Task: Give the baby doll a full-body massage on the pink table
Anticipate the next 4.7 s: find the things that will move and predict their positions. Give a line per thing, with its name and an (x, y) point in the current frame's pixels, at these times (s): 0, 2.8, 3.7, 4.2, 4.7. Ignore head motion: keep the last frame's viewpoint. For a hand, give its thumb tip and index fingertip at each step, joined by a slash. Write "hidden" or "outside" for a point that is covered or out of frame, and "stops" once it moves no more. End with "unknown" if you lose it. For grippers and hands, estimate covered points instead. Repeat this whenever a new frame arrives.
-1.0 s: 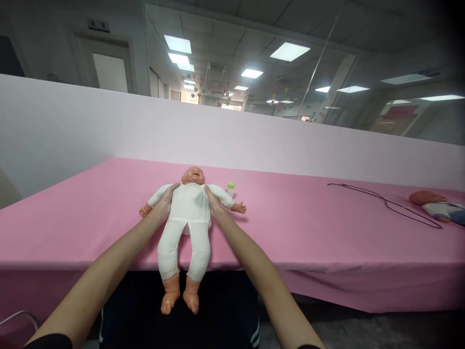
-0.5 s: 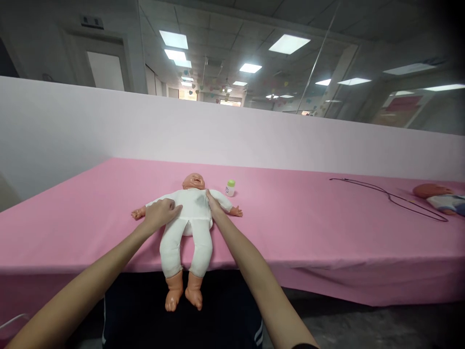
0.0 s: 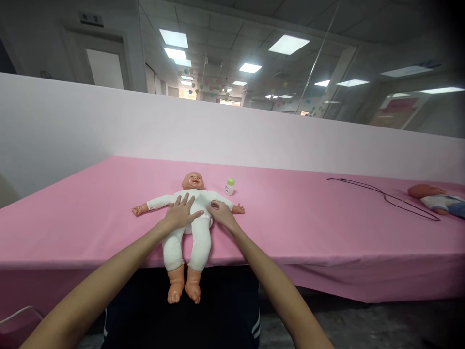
left hand: (203, 212)/(195, 197) (191, 170)/(190, 178) (194, 172)/(189, 182) (192, 171)/(184, 180) (192, 172)/(185, 179)
right hand: (207, 205)/(207, 207) (203, 171)/(200, 174) (197, 172)/(196, 179) (198, 171)/(195, 177) unknown

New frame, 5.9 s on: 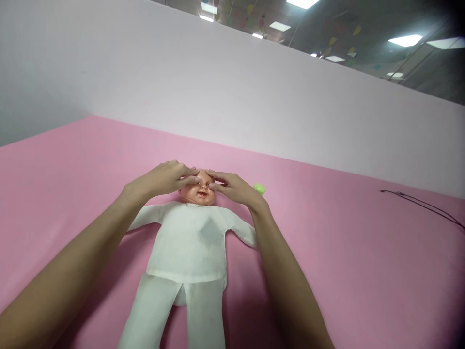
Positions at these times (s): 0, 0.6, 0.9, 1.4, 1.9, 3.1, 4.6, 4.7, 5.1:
baby doll in white outfit: (188, 261) (188, 261) (188, 261) (188, 261) (188, 261) (188, 261) (182, 271) stops
left hand: (197, 180)/(188, 188) (186, 178)/(189, 187) (179, 179)/(187, 186) (208, 178)/(215, 185) (241, 206)/(246, 208) (269, 204)/(296, 210) (144, 211)/(135, 207) (152, 214)/(145, 208) (155, 220)/(157, 211)
right hand: (209, 185)/(199, 173) (215, 181)/(201, 173) (214, 179)/(199, 178) (221, 181)/(213, 188) (248, 204)/(241, 206) (273, 205)/(261, 179) (263, 226)/(257, 229) (259, 229)/(253, 222) (225, 222)/(231, 207)

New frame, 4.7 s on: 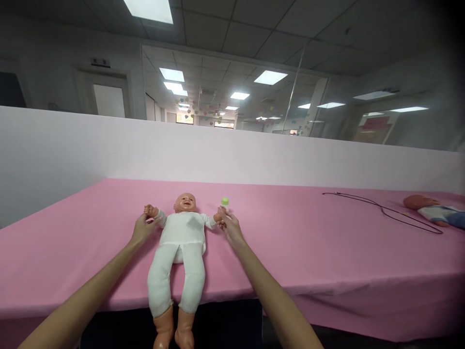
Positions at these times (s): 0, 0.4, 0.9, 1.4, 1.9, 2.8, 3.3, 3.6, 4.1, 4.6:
left hand: (161, 216)/(156, 217) (163, 219)/(164, 217) (162, 221)/(164, 216) (160, 220)/(162, 215) (156, 215)/(156, 216) (155, 215)/(155, 217) (166, 227)/(169, 221) (155, 215)/(155, 217) (165, 227)/(169, 221) (151, 214)/(148, 216)
right hand: (219, 212)/(219, 214) (202, 214)/(206, 208) (201, 221)/(199, 211) (206, 220)/(205, 210) (208, 216)/(210, 211) (207, 215)/(208, 217) (199, 226)/(197, 220) (203, 218)/(203, 216) (199, 228)/(197, 220) (202, 219)/(202, 217)

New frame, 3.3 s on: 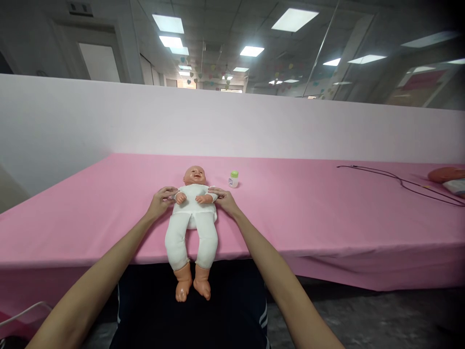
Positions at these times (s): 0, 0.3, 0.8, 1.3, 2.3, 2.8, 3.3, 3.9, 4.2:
left hand: (178, 198)/(181, 193) (167, 187)/(167, 190) (177, 199)/(180, 194) (162, 187)/(160, 189) (163, 188)/(143, 176) (156, 192)/(150, 190) (156, 191)/(154, 187) (180, 193)/(186, 190) (185, 180)/(186, 178)
right hand: (210, 198)/(208, 192) (215, 191)/(214, 189) (210, 200)/(208, 192) (214, 191)/(213, 190) (218, 187)/(221, 181) (235, 188)/(244, 183) (232, 191)/(228, 188) (215, 198)/(210, 199) (216, 197)/(211, 198)

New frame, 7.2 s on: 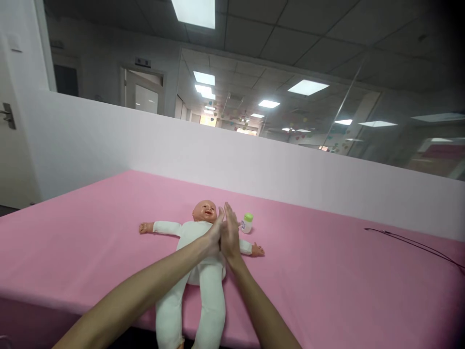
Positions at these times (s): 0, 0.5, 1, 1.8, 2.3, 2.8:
left hand: (225, 208)/(240, 211) (190, 230)/(191, 222) (187, 233)/(193, 224) (167, 227)/(157, 223) (177, 214)/(172, 218) (181, 216)/(180, 224)
right hand: (221, 223)/(226, 205) (218, 231)/(218, 235) (217, 234)/(217, 225) (243, 239)/(256, 246) (234, 232)/(239, 226) (225, 231)/(226, 237)

